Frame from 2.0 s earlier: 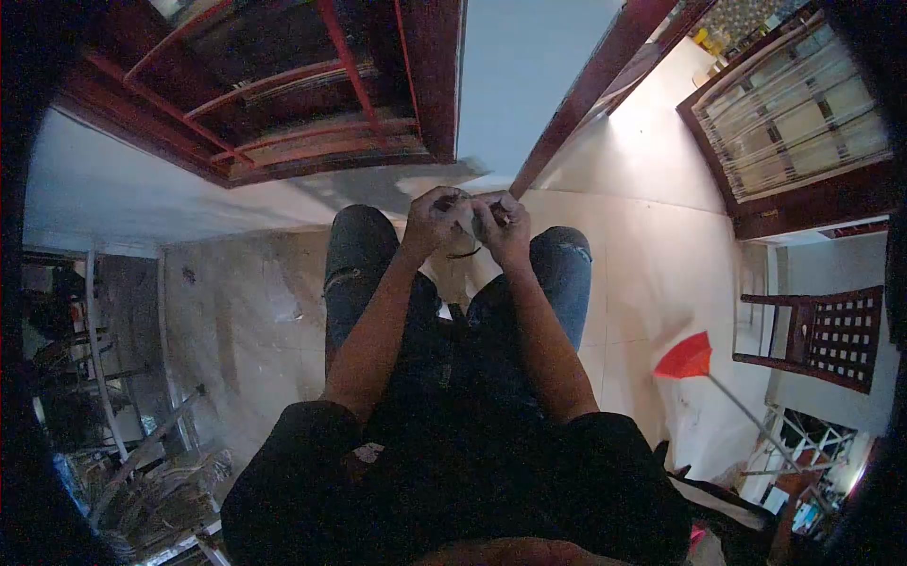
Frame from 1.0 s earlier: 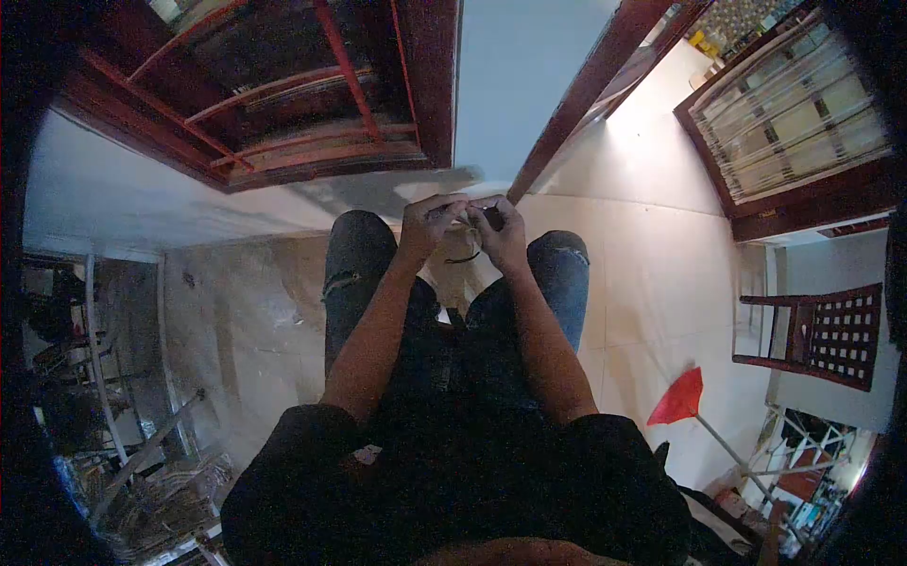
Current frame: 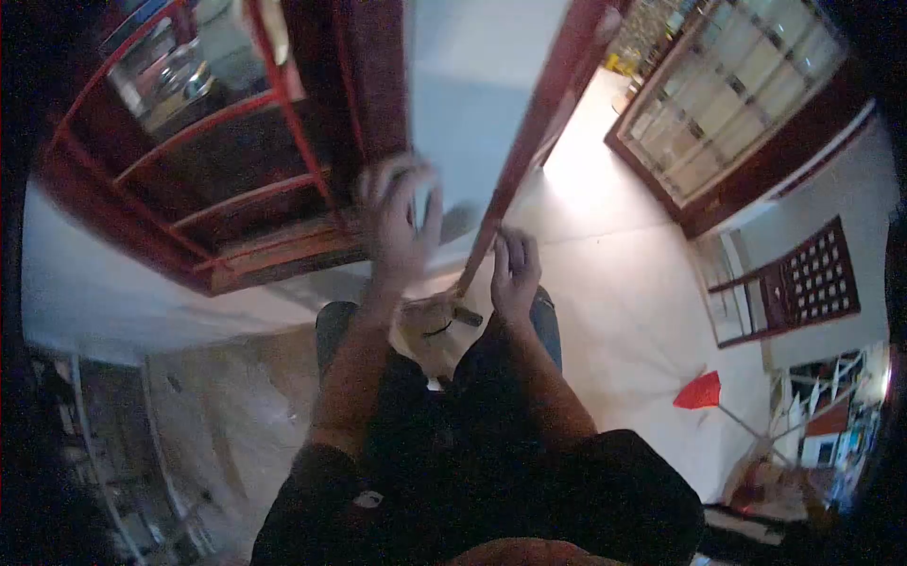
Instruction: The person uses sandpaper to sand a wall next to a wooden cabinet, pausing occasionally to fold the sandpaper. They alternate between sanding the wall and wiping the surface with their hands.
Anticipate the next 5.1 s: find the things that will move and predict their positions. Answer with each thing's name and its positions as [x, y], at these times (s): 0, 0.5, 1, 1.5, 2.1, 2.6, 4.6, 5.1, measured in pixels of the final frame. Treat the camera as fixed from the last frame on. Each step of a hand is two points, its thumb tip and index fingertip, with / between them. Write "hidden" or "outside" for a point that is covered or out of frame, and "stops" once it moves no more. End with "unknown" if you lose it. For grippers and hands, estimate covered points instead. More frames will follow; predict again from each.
folded brown sandpaper: [507, 248] [522, 193] [512, 197] [510, 214] [521, 174] [513, 183] [550, 139] [539, 150]
left hand: [436, 192]/[431, 179] [472, 103]/[469, 73] [470, 108]/[466, 79] [478, 110]/[472, 79] [485, 112]/[482, 80] [477, 108]/[469, 69] unknown
right hand: [501, 244]/[502, 230] [513, 181]/[522, 177] [506, 192]/[519, 181] [505, 205]/[516, 193] [516, 168]/[531, 163] [509, 175]/[524, 170] [535, 129]/[554, 114] [527, 138]/[537, 132]

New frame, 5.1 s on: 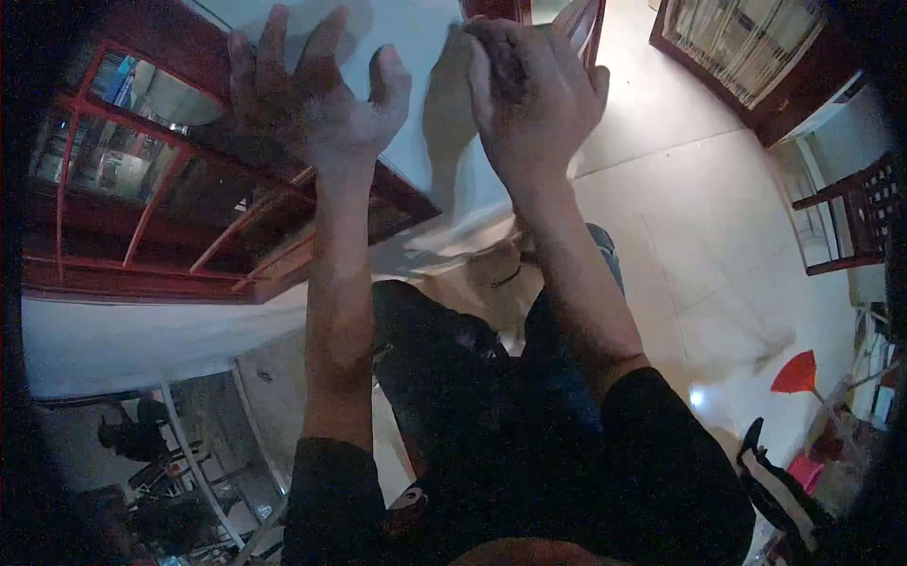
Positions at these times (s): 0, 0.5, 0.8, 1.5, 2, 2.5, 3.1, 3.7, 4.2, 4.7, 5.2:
folded brown sandpaper: [505, 65] [531, 102] [543, 193] [527, 218] outside hidden hidden outside [397, 34] [405, 94] [387, 17]
left hand: [386, 47]/[345, 8] [406, 79]/[362, 43] [464, 279]/[454, 241] [500, 303]/[486, 306] unknown
right hand: [482, 54]/[490, 42] [517, 95]/[526, 84] [527, 183]/[534, 177] [512, 211]/[519, 206] [423, 6]/outside unknown

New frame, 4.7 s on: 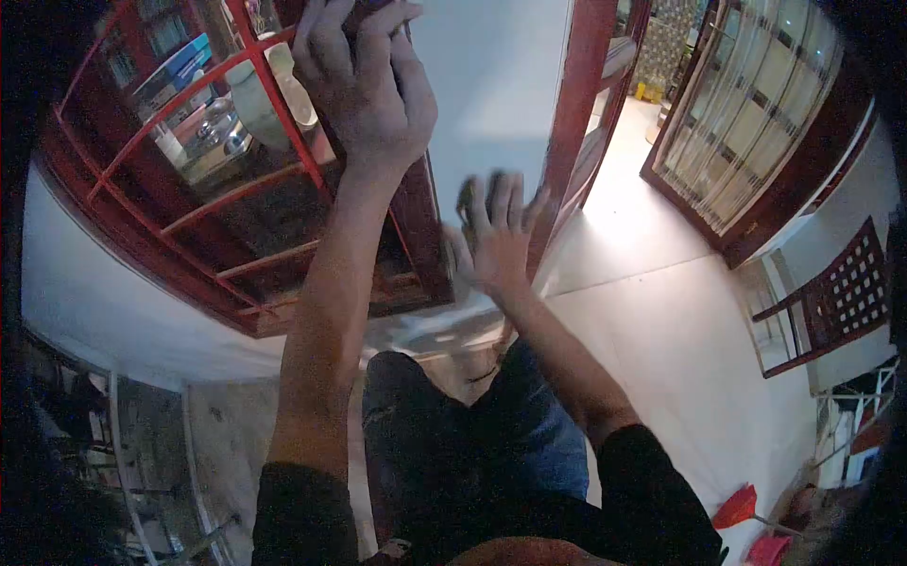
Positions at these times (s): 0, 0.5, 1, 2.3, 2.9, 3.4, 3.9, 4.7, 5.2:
folded brown sandpaper: [485, 201] [502, 147] [524, 74] [475, 180] [478, 155] [459, 83] [493, 77] [494, 121] [489, 104]
left hand: [408, 22]/[403, 5] [407, 21]/[392, 1] [415, 22]/[396, 5] [387, 43]/[383, 25] [386, 47]/[391, 27] [394, 40]/[390, 26] [390, 53]/[387, 28] [360, 80]/[402, 24] [384, 39]/[409, 23]
right hand: [447, 218]/[483, 160] [446, 172]/[511, 108] [461, 96]/[547, 33] [422, 217]/[457, 151] [426, 190]/[466, 128] [408, 135]/[431, 70] [430, 108]/[479, 38] [434, 164]/[494, 97] [418, 63]/outside

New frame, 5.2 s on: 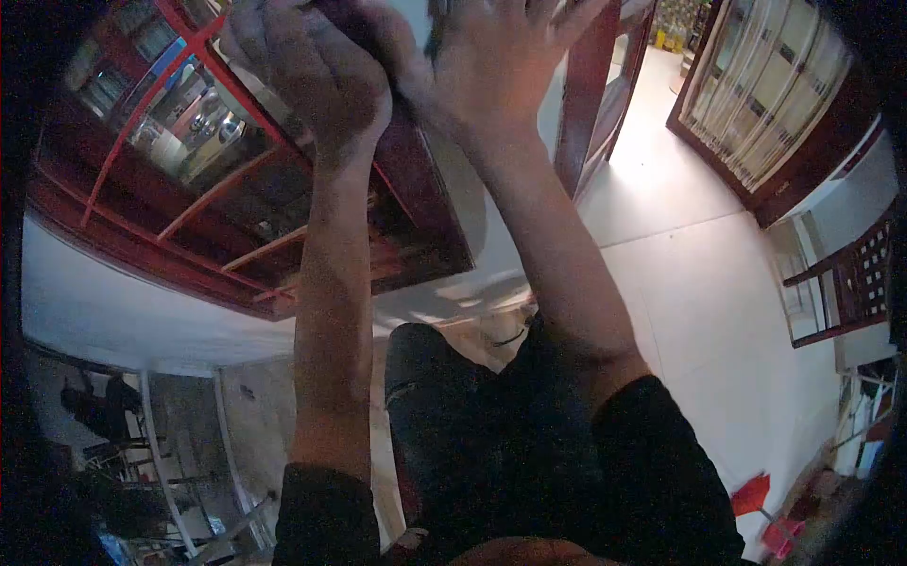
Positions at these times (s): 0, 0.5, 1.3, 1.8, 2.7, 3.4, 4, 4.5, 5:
folded brown sandpaper: [482, 52] [469, 29] [483, 12] outside [481, 110] [475, 185] [483, 168] [493, 219] [511, 296]
left hand: outside [257, 31]/outside outside [334, 2]/outside outside outside [271, 4]/outside [425, 170]/[395, 116] [510, 319]/[496, 287]
right hand: [377, 14]/outside [398, 96]/[451, 6] [405, 71]/outside [422, 44]/outside [423, 167]/[462, 85] [429, 214]/[447, 149] [439, 202]/[454, 140] [496, 245]/[495, 228] [545, 316]/[543, 297]

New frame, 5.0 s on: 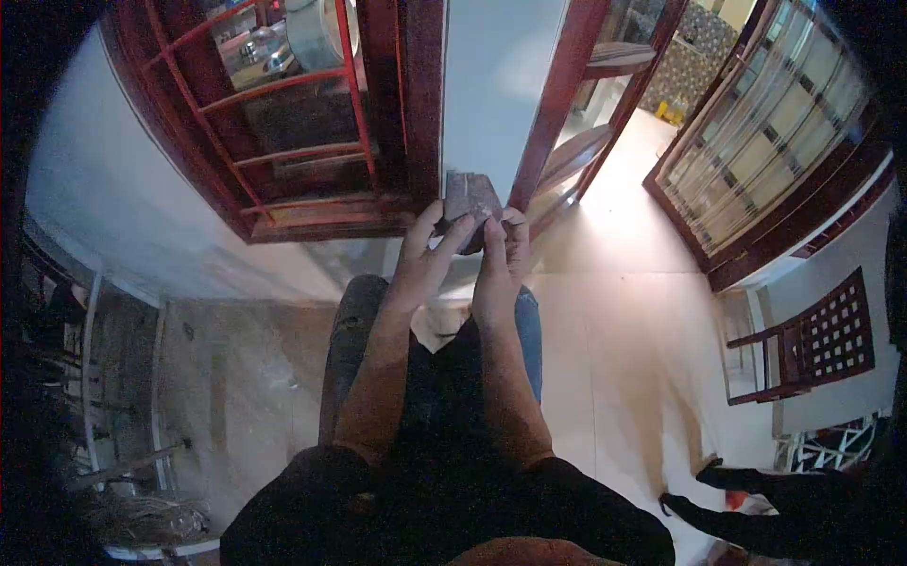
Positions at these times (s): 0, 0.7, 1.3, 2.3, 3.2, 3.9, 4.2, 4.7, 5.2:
folded brown sandpaper: [471, 207] [442, 249] [435, 253] [432, 254] [434, 260] [459, 248] [525, 209] [572, 8] outside
left hand: [466, 222]/[461, 205] [428, 230]/[426, 220] [419, 232]/[424, 214] [415, 229]/[426, 217] [420, 232]/[431, 222] [445, 225]/[430, 199] [423, 58]/[371, 20] outside outside
right hand: [493, 223]/[494, 213] [458, 238]/[449, 230] [449, 242]/[446, 224] [454, 239]/[445, 227] [466, 237]/[454, 230] [463, 242]/[457, 228] [511, 205]/[514, 189] [557, 14]/outside [422, 34]/outside

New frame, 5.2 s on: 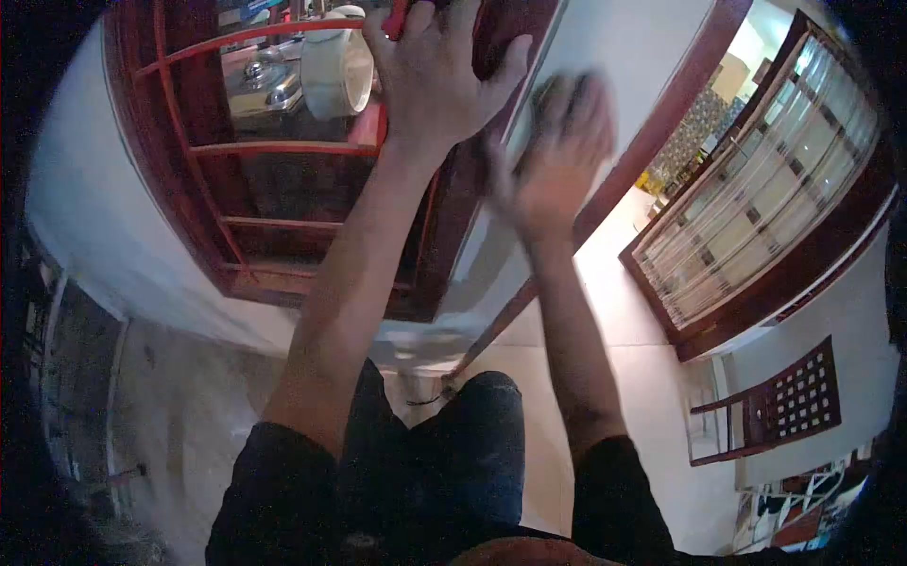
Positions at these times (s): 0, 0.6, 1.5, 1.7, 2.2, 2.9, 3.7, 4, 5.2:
folded brown sandpaper: [558, 106] [564, 125] [596, 97] [601, 60] [605, 21] [561, 35] [575, 132] [507, 217] [454, 295]
left hand: [522, 41]/outside [518, 45]/[473, 8] [508, 49]/[468, 6] [506, 50]/[471, 5] [512, 63]/[474, 5] [502, 56]/outside [528, 84]/[483, 8] [522, 78]/[470, 1] [513, 55]/outside
right hand: [488, 134]/[564, 79] [494, 148]/[575, 99] [538, 112]/[616, 74] [523, 78]/[620, 37] [524, 39]/outside [485, 70]/[567, 16] [506, 144]/[582, 107] [455, 219]/[515, 180] [419, 302]/[451, 262]

